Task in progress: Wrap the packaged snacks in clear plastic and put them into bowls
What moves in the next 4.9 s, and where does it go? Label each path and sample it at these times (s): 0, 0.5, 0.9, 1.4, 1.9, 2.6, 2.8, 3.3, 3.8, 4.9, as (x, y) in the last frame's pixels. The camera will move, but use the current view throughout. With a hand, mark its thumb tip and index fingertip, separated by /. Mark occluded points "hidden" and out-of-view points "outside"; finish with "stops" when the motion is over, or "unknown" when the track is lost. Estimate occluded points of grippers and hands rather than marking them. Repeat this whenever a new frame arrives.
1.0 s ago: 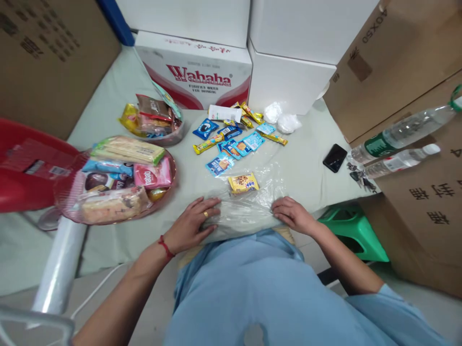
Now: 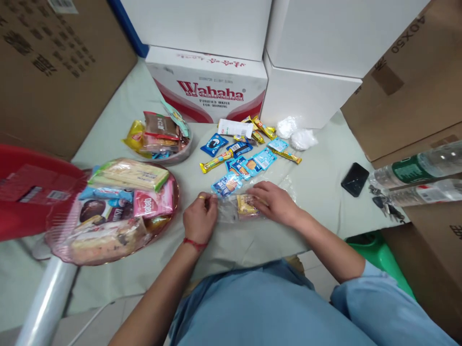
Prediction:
yellow snack packet: (247, 205) (254, 207) (255, 206) (247, 207) (248, 207) (252, 203) (253, 206) (244, 204) (241, 210) (54, 202)
clear plastic sheet: (242, 204) (251, 203) (258, 203) (244, 208) (241, 208) (269, 203) (269, 207) (246, 200) (241, 210) (52, 205)
left hand: (214, 196)/(213, 201) (242, 219)/(253, 203) (242, 215)/(252, 205) (221, 209)/(226, 194) (206, 207)/(212, 208) (261, 220)/(263, 206) (255, 224)/(263, 206) (251, 227)/(261, 213) (222, 251)/(236, 244) (158, 281)/(169, 272)
right hand: (254, 198)/(249, 193) (252, 192)/(251, 194) (253, 182)/(251, 182) (255, 218)/(244, 214) (254, 224)/(243, 214) (270, 224)/(260, 216) (284, 207)/(285, 197) (250, 196)/(251, 195) (231, 225)/(237, 208) (41, 214)/(42, 209)

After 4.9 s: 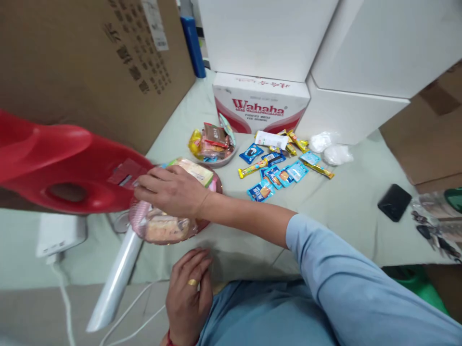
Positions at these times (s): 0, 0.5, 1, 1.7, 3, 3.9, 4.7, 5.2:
yellow snack packet: (144, 187) (174, 192) stops
clear plastic sheet: (143, 189) (174, 192) stops
clear plastic sheet: hidden hidden (331, 154) (329, 170) (291, 205) (291, 206) (316, 217) (294, 220)
left hand: (205, 267)/(216, 260) (226, 252)/(234, 257) (228, 251)/(236, 255) (258, 227)/(260, 224) (293, 204)/(286, 202) (284, 197)/(275, 197) (301, 203)/(293, 200) (255, 218)/(255, 209)
right hand: (142, 195)/(139, 192) (330, 158)/(325, 158) (338, 131)/(337, 133) (329, 176)/(334, 170) (309, 204)/(304, 205) (305, 203)/(305, 203) (342, 202)/(339, 207) (338, 201)/(335, 205)

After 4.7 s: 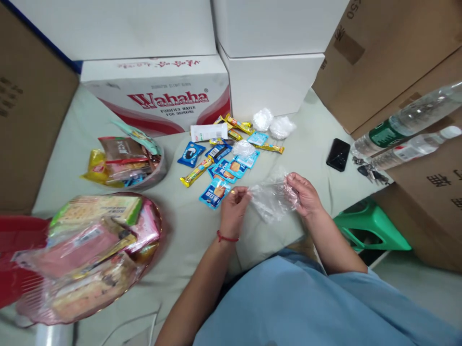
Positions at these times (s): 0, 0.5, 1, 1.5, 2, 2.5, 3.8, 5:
clear plastic sheet: (271, 199) (252, 210) (256, 192) (261, 190) (261, 194) (250, 199) (258, 219) (258, 219)
left hand: (253, 192)/(248, 191) (210, 228)/(207, 218) (240, 224)/(242, 223) (247, 214)/(249, 214) (248, 208)/(244, 211) (208, 206)/(207, 211) (226, 233)/(229, 221) (233, 225)/(232, 206)
right hand: (287, 178)/(289, 182) (286, 176)/(287, 180) (289, 164)/(287, 166) (255, 209)/(257, 207) (250, 212)/(256, 213) (280, 208)/(285, 211) (304, 209)/(297, 209) (220, 152)/(216, 152)

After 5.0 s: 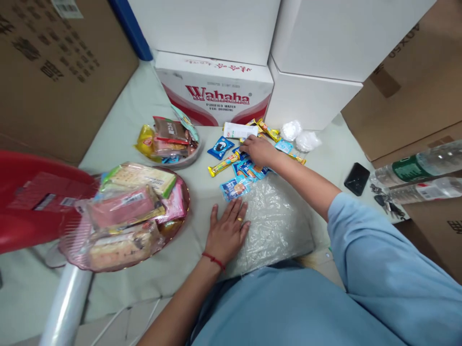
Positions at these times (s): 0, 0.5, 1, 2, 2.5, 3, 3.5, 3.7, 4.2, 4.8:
blue cookie packets: (221, 148) (234, 147) (221, 143) (309, 160) (257, 206) (265, 212) (271, 209) (262, 213) (261, 213) (271, 212)
left hand: (247, 221)/(248, 204) (248, 222)/(248, 204) (247, 221)/(248, 205) (245, 221)/(248, 204) (246, 221)/(249, 203) (247, 221)/(249, 204) (247, 221)/(249, 204) (247, 221)/(249, 204) (247, 221)/(249, 204) (232, 247)/(248, 223)
right hand: (248, 151)/(243, 150) (246, 148)/(244, 148) (222, 131)/(219, 133) (302, 156)/(305, 158) (263, 216)/(252, 202) (270, 219)/(257, 203) (275, 218)/(265, 199) (269, 221)/(258, 202) (269, 219)/(257, 204) (301, 254)/(294, 225)

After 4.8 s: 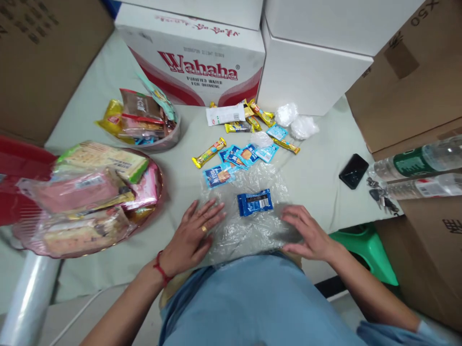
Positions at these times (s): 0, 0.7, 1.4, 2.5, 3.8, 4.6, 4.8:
clear plastic sheet: (253, 216) (245, 195) (240, 190) (235, 200) (251, 191) (244, 197) (237, 201)
blue cookie packets: (255, 202) (255, 202) (258, 201) (248, 202) (249, 192) (245, 197) (238, 201)
left hand: (211, 237)/(227, 214) (210, 203)/(207, 208) (245, 213)/(264, 200) (204, 199)/(207, 188) (254, 215)/(263, 202) (237, 200)/(233, 195) (243, 201)/(243, 202)
right hand: (280, 247)/(276, 218) (277, 184)/(273, 183) (258, 180)/(253, 171) (255, 212)/(242, 210) (258, 195)/(263, 196) (247, 190)/(246, 195) (249, 207)/(241, 203)

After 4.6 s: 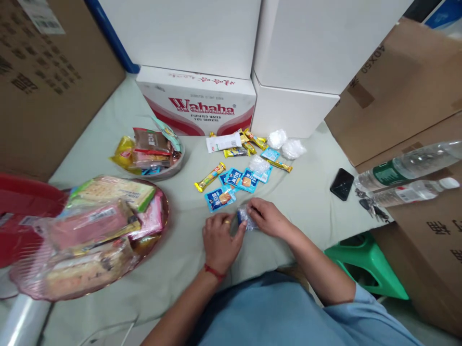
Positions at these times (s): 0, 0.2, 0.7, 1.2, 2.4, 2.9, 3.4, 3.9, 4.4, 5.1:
clear plastic sheet: (245, 217) (239, 222) (248, 211) (135, 231) (144, 229) stops
blue cookie packets: (245, 217) (239, 221) (249, 210) (137, 230) (144, 229) stops
crumpled clear plastic sheet: (259, 164) (259, 164) (259, 164) (259, 164) (259, 164) (255, 185) (247, 196) (243, 201) (247, 210) (249, 215)
left hand: (238, 221)/(233, 217) (244, 222)/(244, 222) (216, 243)/(226, 241) (91, 300)/(87, 286) (198, 266)/(200, 275) (226, 218)/(227, 222) (241, 205)/(235, 207) (242, 208)/(237, 212) (245, 214)/(238, 212) (234, 215)/(236, 219)
right hand: (247, 210)/(247, 215) (251, 226)/(242, 224) (255, 214)/(246, 210) (150, 206)/(141, 210) (269, 165)/(265, 162) (260, 185)/(262, 187) (266, 201)/(267, 205) (255, 214)/(253, 214) (264, 202)/(261, 205) (261, 204)/(259, 204)

